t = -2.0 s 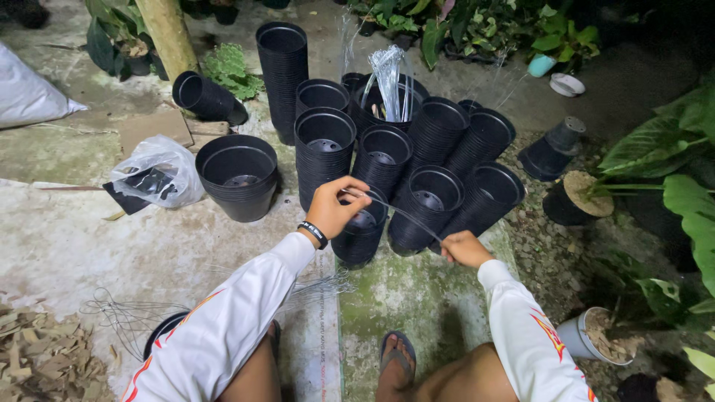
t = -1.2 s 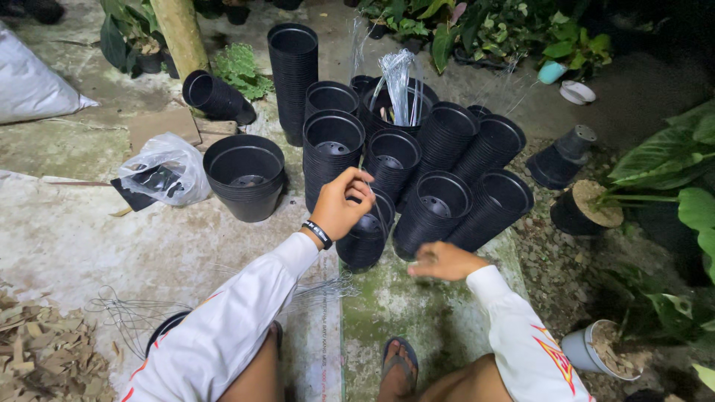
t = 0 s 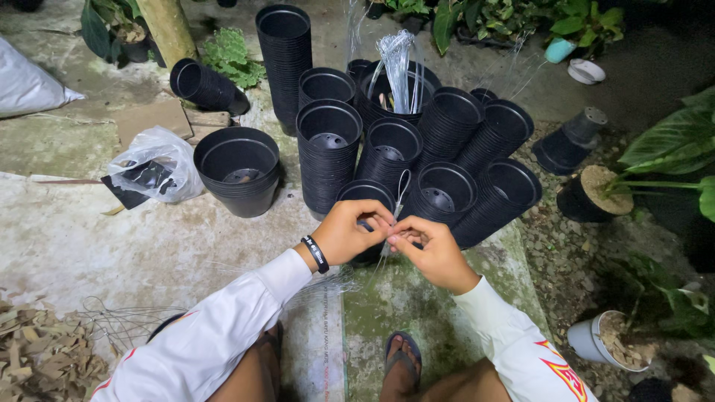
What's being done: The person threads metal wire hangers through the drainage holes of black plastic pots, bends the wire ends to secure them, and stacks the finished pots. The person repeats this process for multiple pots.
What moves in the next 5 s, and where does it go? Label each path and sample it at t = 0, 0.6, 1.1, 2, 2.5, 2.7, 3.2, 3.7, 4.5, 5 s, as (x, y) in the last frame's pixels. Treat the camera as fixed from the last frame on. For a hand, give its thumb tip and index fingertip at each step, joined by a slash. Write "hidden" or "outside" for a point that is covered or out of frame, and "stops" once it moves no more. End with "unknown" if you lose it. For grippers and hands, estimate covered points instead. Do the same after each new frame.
thin silver wire hanger: (393, 223) (392, 220) (393, 226) (387, 222) (384, 222) (384, 221) (384, 222) (389, 222) (385, 220) (377, 219)
left hand: (390, 231)/(392, 225) (386, 226)/(390, 219) (387, 227)/(392, 226) (384, 224)/(388, 215) (377, 218)/(383, 206) (379, 218)/(383, 207) (379, 218)/(382, 207) (384, 228)/(386, 211) (375, 227)/(383, 212) (374, 224)/(384, 214)

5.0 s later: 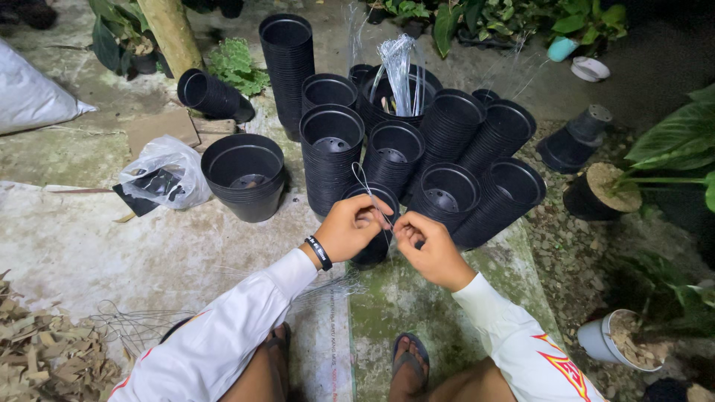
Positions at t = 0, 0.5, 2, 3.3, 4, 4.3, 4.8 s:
thin silver wire hanger: (381, 218) (388, 214) (393, 223) (390, 223) (392, 224) stops
left hand: (378, 223)/(388, 213) (375, 219)/(384, 210) (388, 223)/(390, 219) (384, 225)/(389, 217) (392, 215)/(393, 215) (391, 213)/(391, 213) (395, 222)/(392, 223)
right hand: (395, 235)/(397, 234) (405, 231)/(405, 230) (398, 239)/(396, 236) (390, 246)/(392, 237) (389, 248)/(392, 242) (388, 248)/(391, 244) (395, 241)/(393, 224)

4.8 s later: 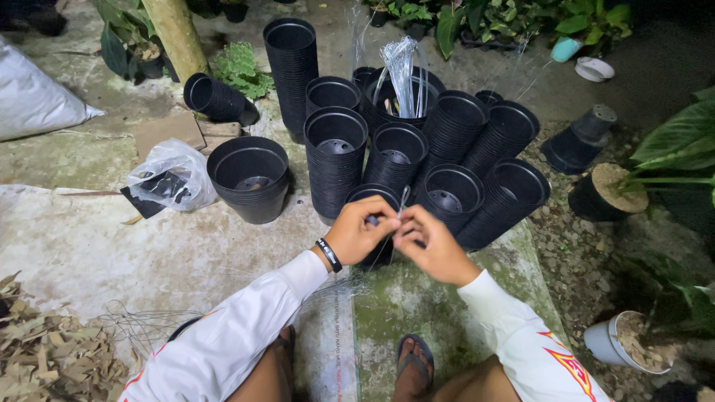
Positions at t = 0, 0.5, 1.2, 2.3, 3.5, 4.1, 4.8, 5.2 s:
left hand: (397, 223)/(393, 223) (403, 241)/(403, 239) (402, 236)/(395, 235) (404, 234)/(404, 234) (403, 227)/(400, 231) (409, 237)/(402, 233) (410, 239)/(410, 241) (409, 244)/(410, 245)
right hand: (397, 241)/(394, 224) (411, 232)/(408, 230) (406, 225)/(406, 229) (411, 221)/(409, 223) (406, 223)/(403, 221) (410, 218)/(408, 220) (412, 223)/(412, 230) (412, 228)/(412, 235)

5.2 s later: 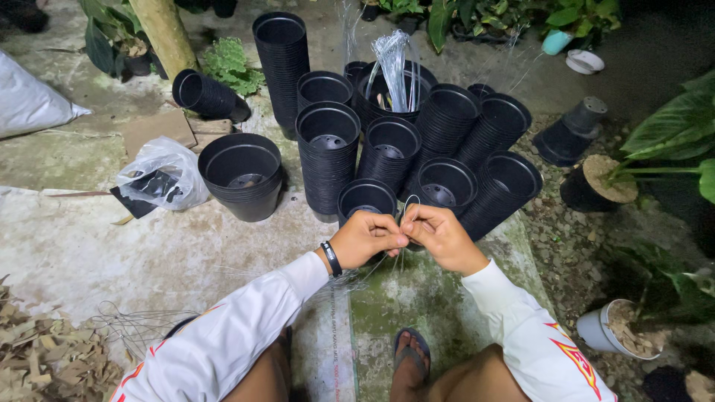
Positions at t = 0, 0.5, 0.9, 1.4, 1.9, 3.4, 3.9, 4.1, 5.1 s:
thin silver wire hanger: (401, 233) (401, 222) (398, 219) (399, 221) (400, 221) (382, 220) (383, 221) (383, 222) (400, 226)
left hand: (403, 240)/(404, 241) (401, 225)/(394, 227) (398, 218)/(389, 221) (402, 224)/(398, 226) (401, 226)/(399, 218) (385, 209)/(385, 198) (382, 212)/(387, 197) (380, 212)/(383, 206) (401, 227)/(395, 226)
right hand: (406, 224)/(406, 231) (409, 216)/(408, 213) (400, 212)/(404, 215) (405, 214)/(404, 218) (406, 211)/(408, 213) (387, 240)/(393, 235) (390, 241)/(395, 245) (397, 238)/(402, 242) (404, 217)/(405, 224)

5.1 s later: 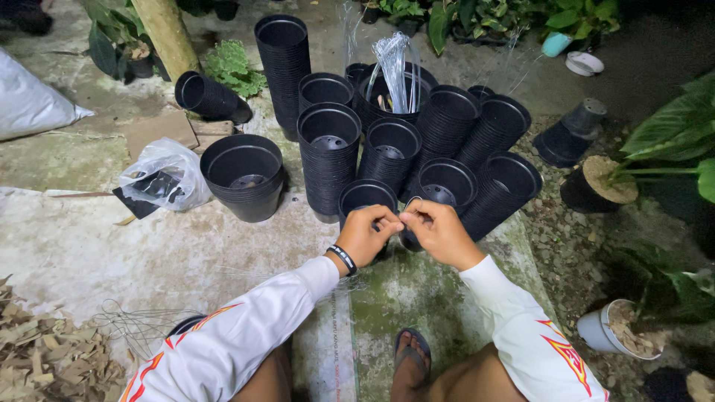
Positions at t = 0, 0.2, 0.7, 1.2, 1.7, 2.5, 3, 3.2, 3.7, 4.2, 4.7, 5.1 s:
thin silver wire hanger: (400, 224) (400, 225) (401, 228) (366, 206) (367, 215) (370, 214) (347, 202) (339, 194) (338, 190) (335, 187) (324, 183) (326, 177)
left hand: (401, 225)/(395, 224) (399, 226)/(397, 226) (400, 230)/(399, 225) (358, 184)/(359, 186) (360, 198)/(363, 196) (364, 200)/(365, 200) (321, 174)/(324, 176) (309, 167)/(311, 167) (301, 162)/(303, 164) (293, 161)/(296, 165) (285, 153)/(285, 158) (290, 151)/(291, 155)
right hand: (404, 216)/(405, 223) (404, 216)/(402, 221) (403, 218)/(401, 223) (400, 236)/(391, 238) (383, 245)/(385, 244) (396, 240)/(402, 244) (418, 238)/(409, 244) (427, 233)/(417, 253) (432, 229)/(431, 244) (423, 243)/(431, 256) (409, 246)/(415, 243) (410, 236)/(418, 245)

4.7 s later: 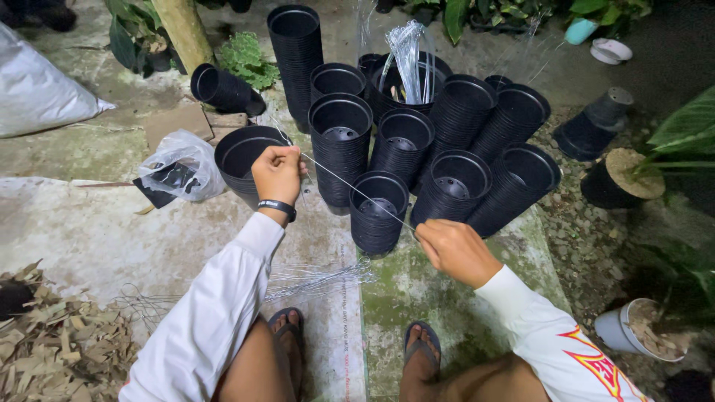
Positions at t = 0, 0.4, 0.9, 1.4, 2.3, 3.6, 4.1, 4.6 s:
thin silver wire hanger: (334, 176) (336, 171) (333, 171) (332, 170) (347, 181) (433, 195) (429, 205) (397, 214)
left hand: (295, 147)/(295, 152) (301, 145)/(301, 149) (296, 147)/(296, 149) (300, 145)/(299, 148) (331, 165)/(331, 162) (345, 218)/(341, 235) (336, 217)/(328, 229) (319, 206)/(318, 208)
right hand: (419, 240)/(426, 238) (420, 231)/(428, 240) (419, 238)/(413, 232) (411, 240)/(411, 235) (408, 234)/(408, 213) (485, 180)/(482, 182) (480, 195)/(473, 200) (430, 218)/(429, 217)

